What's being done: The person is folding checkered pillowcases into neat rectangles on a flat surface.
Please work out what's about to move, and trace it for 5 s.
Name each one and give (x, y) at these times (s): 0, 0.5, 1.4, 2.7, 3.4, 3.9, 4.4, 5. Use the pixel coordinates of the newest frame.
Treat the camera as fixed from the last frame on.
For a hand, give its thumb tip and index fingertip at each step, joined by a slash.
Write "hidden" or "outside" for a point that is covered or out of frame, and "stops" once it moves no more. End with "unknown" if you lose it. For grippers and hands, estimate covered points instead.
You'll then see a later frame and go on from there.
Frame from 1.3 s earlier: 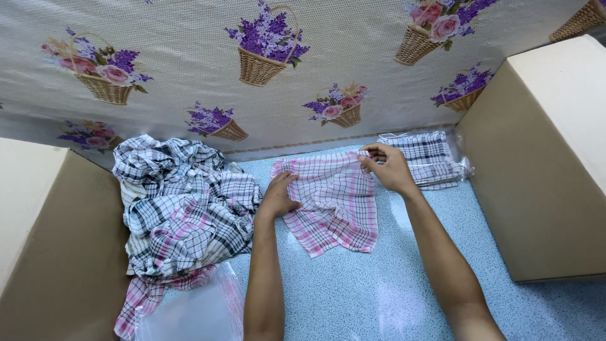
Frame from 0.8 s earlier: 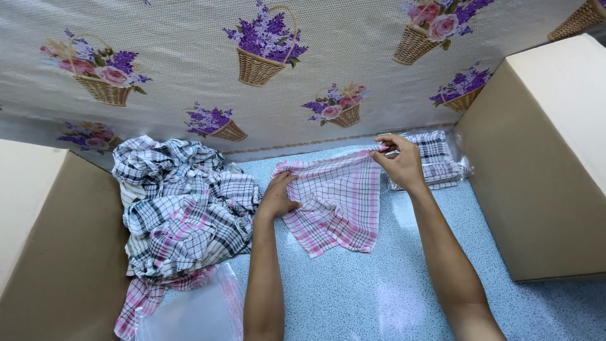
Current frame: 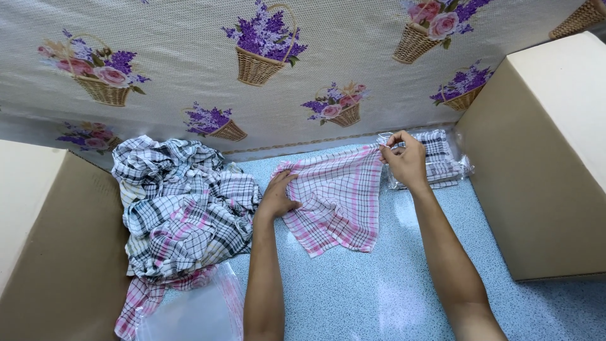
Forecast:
pink and white checkered pillowcase: (332, 197) (329, 198) (327, 193) (329, 203) (323, 206) stops
left hand: (299, 208)/(296, 177) (302, 200)/(297, 175) (299, 229)/(288, 177) (311, 181)/(298, 166) (307, 179)/(282, 167) (306, 178)/(282, 167) (295, 181)/(282, 167) (290, 181)/(282, 166)
right hand: (382, 149)/(387, 145) (353, 173)/(350, 154) (349, 206)/(346, 170) (307, 222)/(304, 214) (340, 180)/(347, 164) (328, 186)/(329, 171) (337, 177)/(346, 162) (335, 180)/(344, 163)

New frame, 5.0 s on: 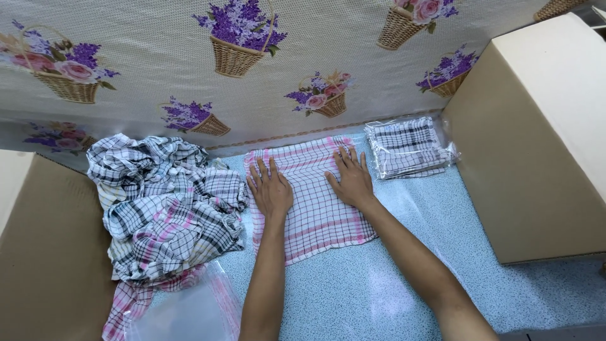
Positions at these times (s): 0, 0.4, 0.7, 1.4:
left hand: (279, 175)/(270, 159) (288, 171)/(271, 160) (285, 173)/(272, 160) (291, 171)/(272, 161)

